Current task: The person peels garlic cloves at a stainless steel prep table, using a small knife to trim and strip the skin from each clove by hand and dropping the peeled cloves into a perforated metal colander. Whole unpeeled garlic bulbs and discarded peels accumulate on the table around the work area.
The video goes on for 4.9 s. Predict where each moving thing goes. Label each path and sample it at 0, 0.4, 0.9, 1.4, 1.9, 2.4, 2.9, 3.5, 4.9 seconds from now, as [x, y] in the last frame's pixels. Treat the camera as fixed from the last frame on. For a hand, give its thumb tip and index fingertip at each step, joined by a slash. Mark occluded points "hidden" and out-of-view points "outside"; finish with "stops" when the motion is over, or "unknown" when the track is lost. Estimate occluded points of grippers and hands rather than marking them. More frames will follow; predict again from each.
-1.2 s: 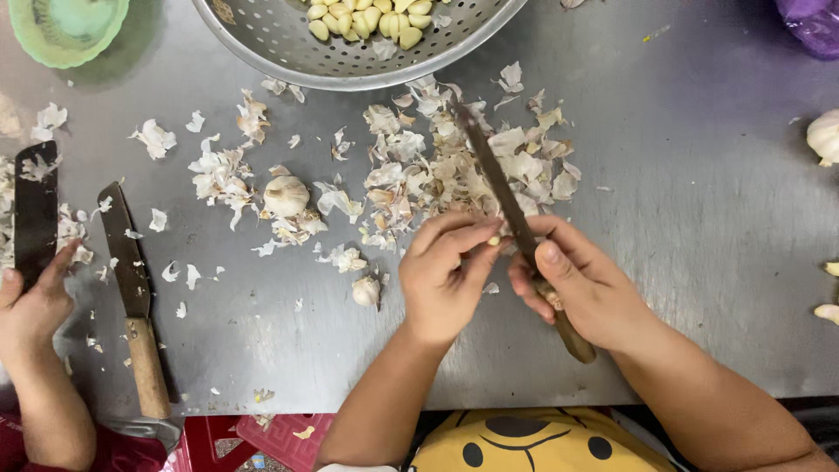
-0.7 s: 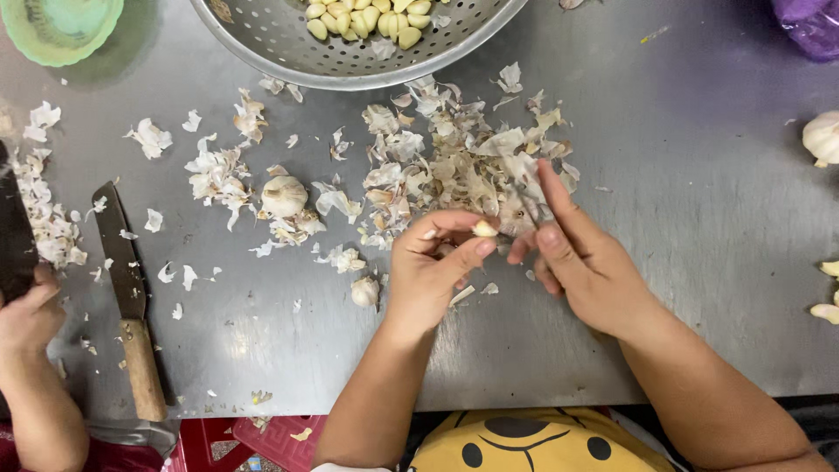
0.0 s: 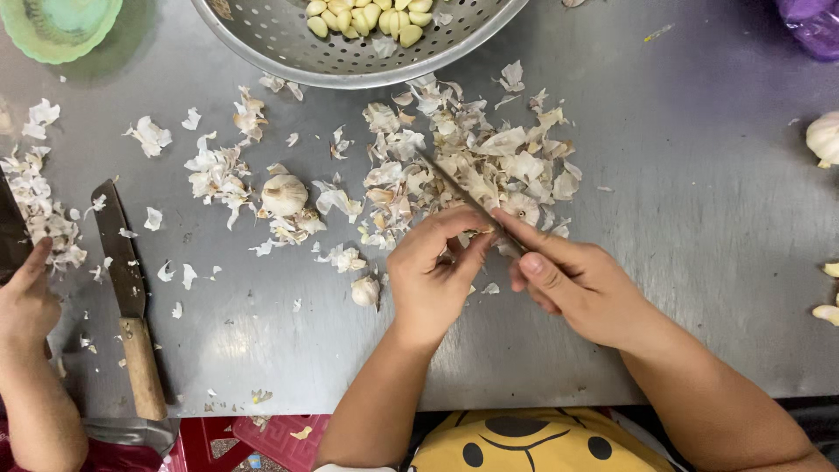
small knife with dark blade: [499, 231] [557, 210] [514, 247] [537, 226] [501, 247] [537, 230] [525, 229] [503, 233] [586, 173]
right hand: [528, 262]/[501, 214] [571, 223]/[535, 181] [533, 267]/[502, 219] [548, 251]/[518, 206] [524, 270]/[501, 221] [547, 252]/[519, 202] [545, 248]/[522, 192] [523, 256]/[501, 211] [605, 197]/[556, 198]

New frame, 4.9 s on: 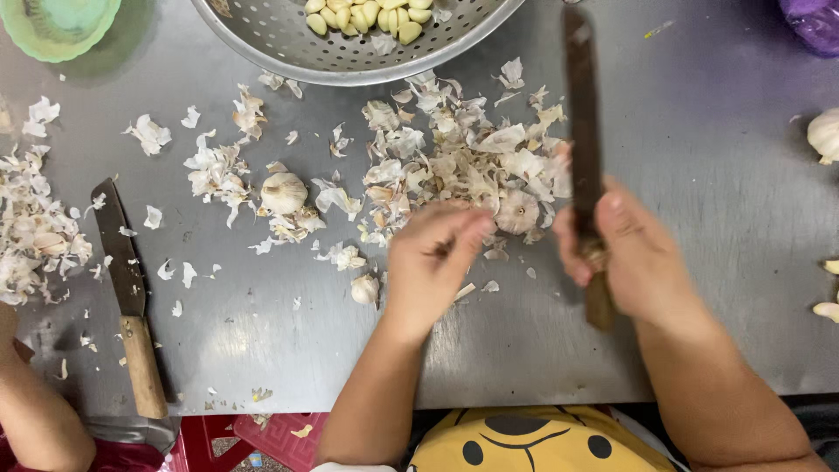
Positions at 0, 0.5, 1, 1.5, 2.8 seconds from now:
small knife with dark blade: [586, 170] [665, 143] [659, 136] [519, 230] [507, 256]
pale yellow garlic clove: hidden [579, 222] [486, 70] hidden hidden
unpeeled garlic clove: hidden hidden hidden [475, 201] [503, 238]
left hand: [488, 233]/[487, 219] [550, 262]/[572, 230] [502, 123]/[474, 94] [478, 214]/[479, 177] [498, 256]/[482, 247]
right hand: [605, 194]/[556, 196] [687, 145]/[661, 95] [683, 135]/[654, 101] [542, 262]/[529, 189] [517, 283]/[517, 235]

